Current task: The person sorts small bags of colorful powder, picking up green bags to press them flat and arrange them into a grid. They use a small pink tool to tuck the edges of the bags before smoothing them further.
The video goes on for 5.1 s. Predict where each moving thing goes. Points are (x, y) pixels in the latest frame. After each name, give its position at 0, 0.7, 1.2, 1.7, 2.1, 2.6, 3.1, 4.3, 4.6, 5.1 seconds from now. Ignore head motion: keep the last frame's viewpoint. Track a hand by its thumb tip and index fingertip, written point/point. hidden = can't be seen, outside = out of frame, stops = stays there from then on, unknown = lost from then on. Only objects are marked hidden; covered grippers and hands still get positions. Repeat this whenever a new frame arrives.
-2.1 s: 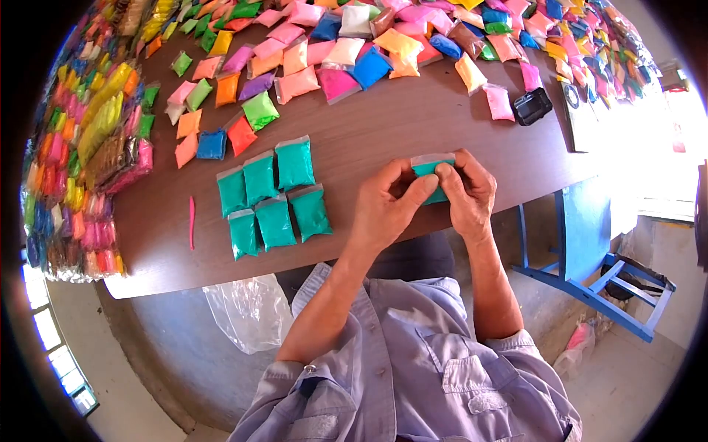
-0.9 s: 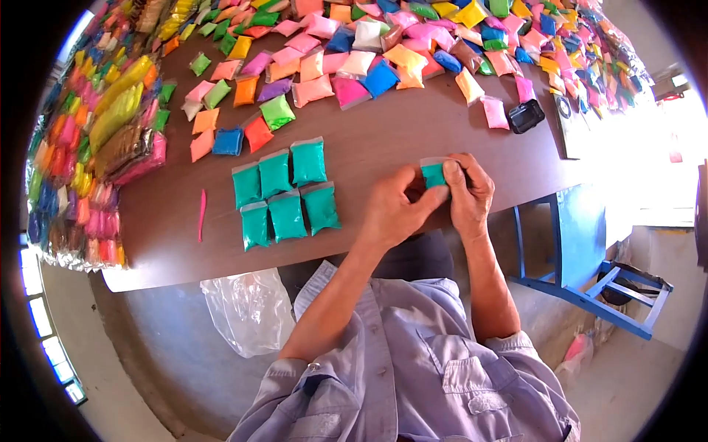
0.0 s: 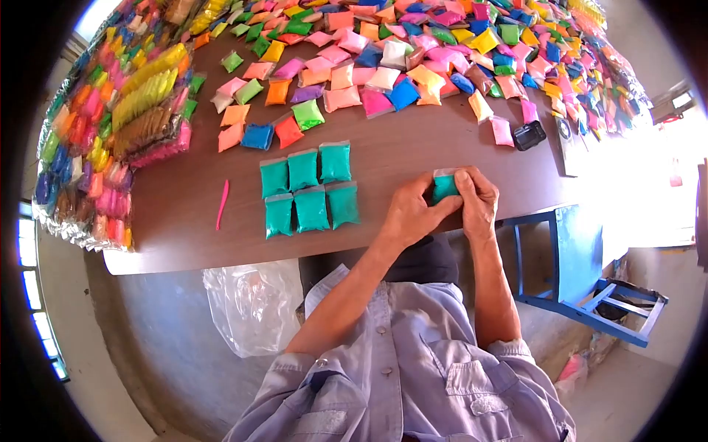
teal green powder bag: (447, 188) (445, 190) (432, 194) (431, 190) (433, 188) (432, 188) (437, 189) stops
small pink plastic tool: (222, 203) (222, 203) (222, 203) (227, 205) (226, 205) (225, 188) (426, 195) (441, 174) (421, 176) (421, 179)
left hand: (455, 194)/(448, 181) (435, 179)/(431, 182) (247, 200)/(240, 196) (223, 208)/(221, 209) (221, 210)/(220, 210) (215, 188)/(216, 195) (421, 194)/(422, 186) (437, 177)/(436, 175) (417, 176)/(416, 175) (417, 183)/(417, 180)
right hand: (458, 173)/(453, 178) (455, 175)/(450, 175) (435, 178)/(438, 171) (451, 195)/(452, 184) (447, 208)/(449, 191) (443, 215)/(443, 193) (447, 212)/(448, 196) stops

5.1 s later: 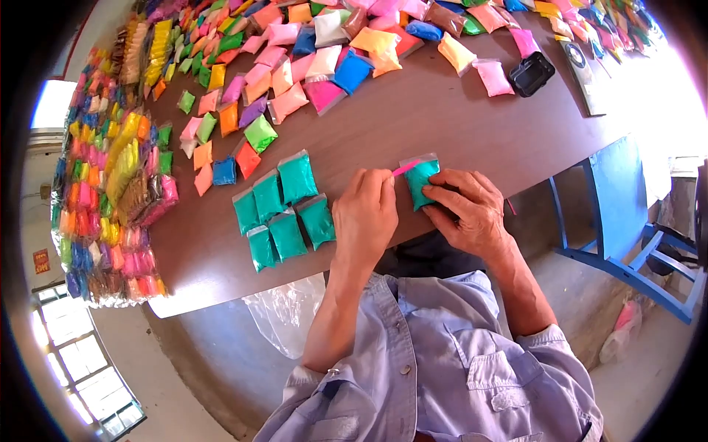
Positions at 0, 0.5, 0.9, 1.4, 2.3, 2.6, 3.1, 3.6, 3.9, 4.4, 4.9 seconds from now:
teal green powder bag: (423, 182) (423, 182) (424, 182) (421, 181) (417, 185) (416, 188) (433, 180) (435, 179) (433, 178) (440, 180) (441, 183)
small pink plastic tool: (395, 172) (408, 174) (419, 165) (408, 193) (383, 193) (396, 198) (421, 194) (408, 189) (420, 198) (402, 201) (401, 179)
left hand: (389, 179)/(388, 177) (403, 178)/(400, 175) (413, 170)/(410, 170) (404, 200)/(403, 197) (388, 202)/(383, 201) (398, 206)/(394, 204) (423, 205)/(419, 205) (409, 200)/(406, 200) (422, 209)/(418, 209) (407, 210)/(404, 207) (408, 184)/(402, 186)
right hand: (433, 206)/(431, 191) (432, 205)/(432, 191) (433, 206)/(431, 192) (441, 199)/(437, 183) (435, 187)/(438, 172) (433, 192)/(424, 173) (447, 194)/(453, 175) (444, 192)/(452, 175) (444, 191)/(452, 174) (456, 190)/(458, 174) (460, 191)/(457, 177)

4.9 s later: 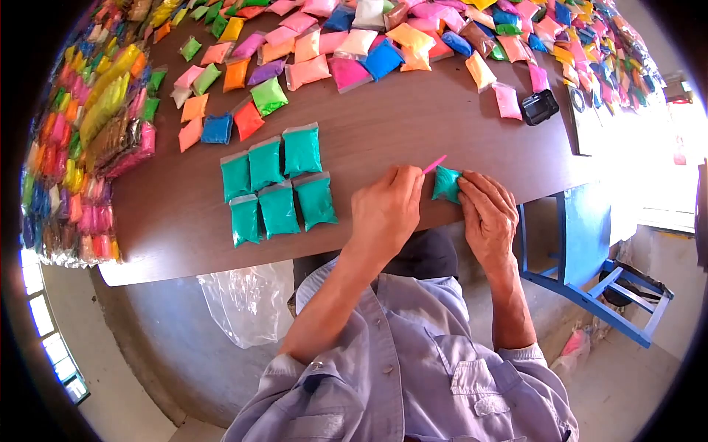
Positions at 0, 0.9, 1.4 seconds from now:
small pink plastic tool: (425, 170) (171, 214) (168, 216)
left hand: (423, 177)/(416, 179) (172, 220)/(175, 219) (167, 219)/(169, 219)
right hand: (465, 195)/(466, 181) (438, 219)/(456, 185) (443, 210)/(450, 188)

